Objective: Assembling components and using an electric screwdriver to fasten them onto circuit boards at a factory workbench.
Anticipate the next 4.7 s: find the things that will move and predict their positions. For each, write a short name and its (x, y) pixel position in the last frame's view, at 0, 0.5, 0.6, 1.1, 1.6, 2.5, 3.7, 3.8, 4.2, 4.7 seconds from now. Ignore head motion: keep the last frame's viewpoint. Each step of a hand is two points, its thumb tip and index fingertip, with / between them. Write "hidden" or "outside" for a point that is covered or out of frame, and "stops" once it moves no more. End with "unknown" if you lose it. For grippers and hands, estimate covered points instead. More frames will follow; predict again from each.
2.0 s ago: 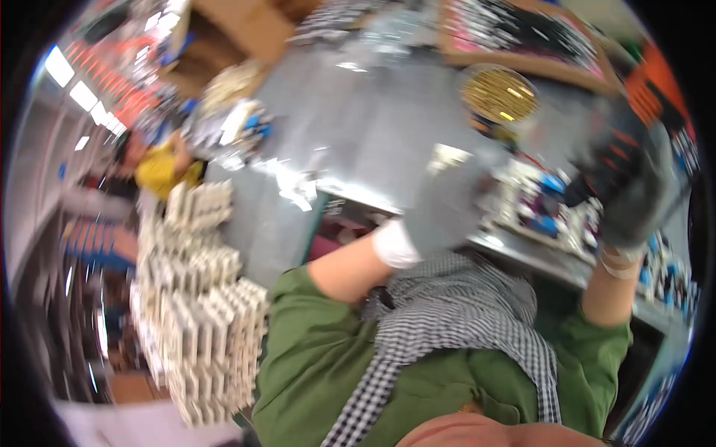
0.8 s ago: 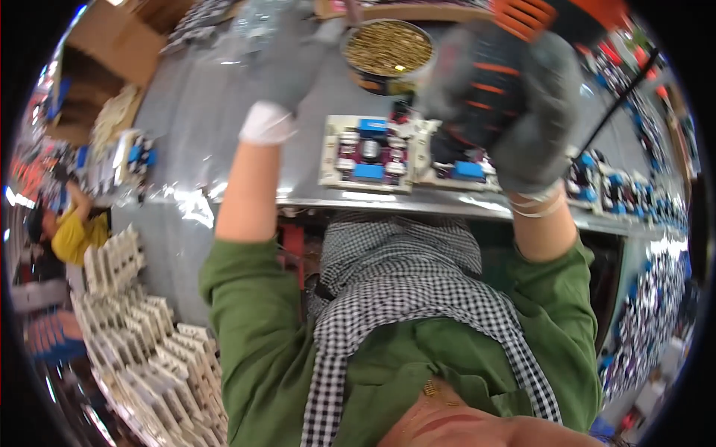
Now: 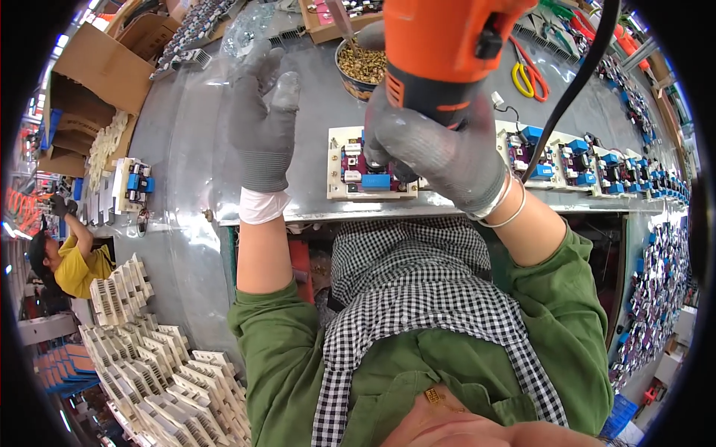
orange and black electric screwdriver: (436, 61) (520, 22) (516, 22) outside outside outside (526, 24) (516, 28) (492, 48) (526, 56)
small screwdriver with reddish handle: (340, 22) (340, 22) (340, 22) (340, 22) (340, 22) (340, 22) (279, 47) (278, 127) (319, 177) (312, 167)
left hand: (294, 76)/(272, 49) (381, 68)/(382, 61) (386, 66)/(384, 60) (376, 58)/(375, 49) (348, 120)/(340, 89) (355, 148)/(354, 98) (316, 54)/outside (303, 132)/(222, 71) (346, 183)/(309, 138) (344, 172)/(321, 137)
right hand: (372, 120)/(361, 38) (540, 18)/(494, 2) (537, 5)/(493, 4) outside outside outside unknown

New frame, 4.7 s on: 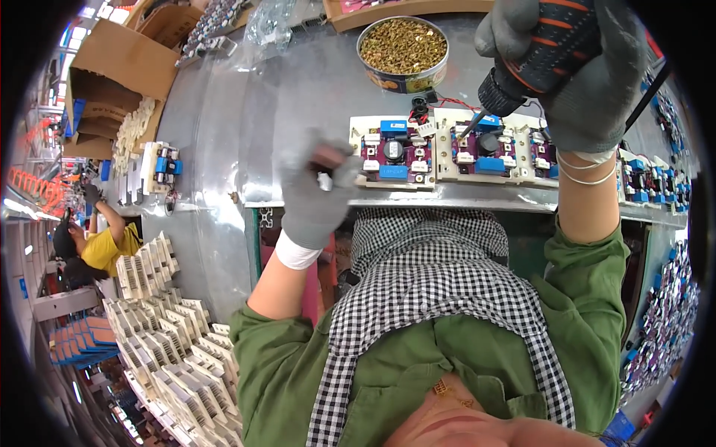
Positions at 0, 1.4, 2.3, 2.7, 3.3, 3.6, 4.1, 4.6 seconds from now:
orange and black electric screwdriver: (548, 47) hidden hidden (457, 30) (347, 93) (343, 83) (325, 87) (317, 85)
small screwdriver with reddish handle: (329, 156) (375, 26) stops
black wire with white connector: hidden hidden hidden (304, 128) (287, 151) (288, 151) (297, 153) (307, 149)
left hand: (362, 163)/(337, 128) outside outside (326, 146)/(326, 143) (355, 178)/(351, 180) (358, 180)/(354, 177) (359, 180)/(362, 172) (364, 186)/(368, 175)

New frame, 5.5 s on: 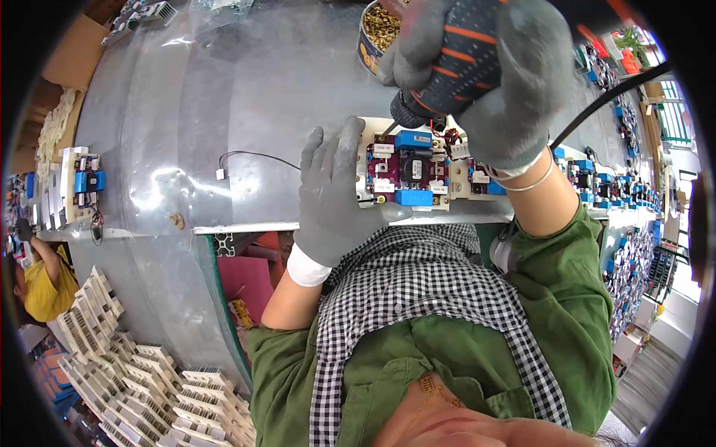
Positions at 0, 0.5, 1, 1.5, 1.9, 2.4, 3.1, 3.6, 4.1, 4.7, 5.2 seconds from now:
orange and black electric screwdriver: (475, 47) (507, 37) (601, 76) (606, 97) (613, 110) (664, 186) (603, 250) (643, 164) (633, 152) (666, 149) (619, 93)
circuit board on white base: (405, 168) (406, 166) (409, 165) (406, 166) (406, 167) (411, 172) (409, 180) (290, 162) (93, 155) (94, 145) (94, 145)
circuit board on white base: (479, 181) (479, 181) (479, 181) (479, 181) (479, 181) (479, 181) (479, 181) (479, 181) (479, 181) (463, 170) (418, 174)
black wire with white connector: (268, 156) (268, 156) (268, 156) (268, 156) (268, 156) (268, 156) (268, 156) (179, 176) (117, 251) (141, 234) (141, 234)
left hand: (415, 214)/(353, 118) (416, 215)/(362, 120) (417, 217)/(354, 119) (418, 225)/(356, 127) (418, 227)/(358, 126) (416, 219)/(350, 119) (417, 217)/(351, 119) (307, 177)/(276, 146) (128, 170)/(107, 159) (428, 209)/(473, 127) (366, 29)/outside
right hand: outside (516, 67)/(420, 71) (646, 110)/outside (672, 190)/(591, 5) (657, 204)/(579, 11) unknown

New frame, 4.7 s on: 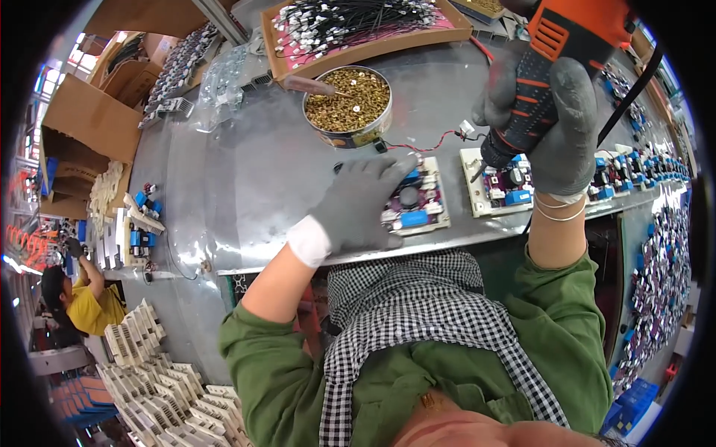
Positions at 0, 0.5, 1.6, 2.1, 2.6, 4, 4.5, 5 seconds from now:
orange and black electric screwdriver: (548, 61) (527, 51) (403, 65) (404, 74) (428, 59) (403, 66) (433, 70) (296, 70)
circuit board on white base: (408, 198) (369, 210) (369, 210) (369, 210) (374, 206) (374, 206) (365, 208) (365, 208)
left hand: (395, 239)/(414, 157) (322, 103)/(299, 69) (350, 198)/(324, 154) (350, 207)/(319, 160) (399, 232)/(340, 151) (389, 232)/(352, 164) (335, 102)/(343, 94) (295, 163)/(268, 122)
right hand: (572, 67)/(505, 83) (526, 76)/(510, 69) outside/(304, 34) outside/(302, 40) (432, 74)/(384, 120) (353, 112)/(355, 113) outside outside

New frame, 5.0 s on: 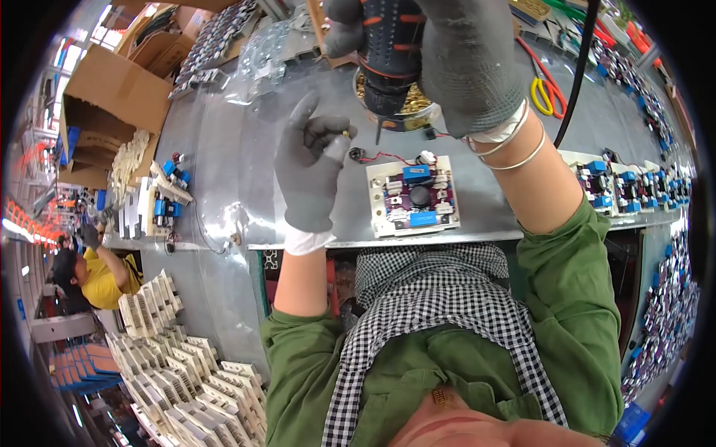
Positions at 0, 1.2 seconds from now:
orange and black electric screwdriver: (392, 45) (429, 70)
left hand: (346, 143)/(320, 98) (421, 233)/(365, 156)
right hand: outside (431, 63)/(395, 92)

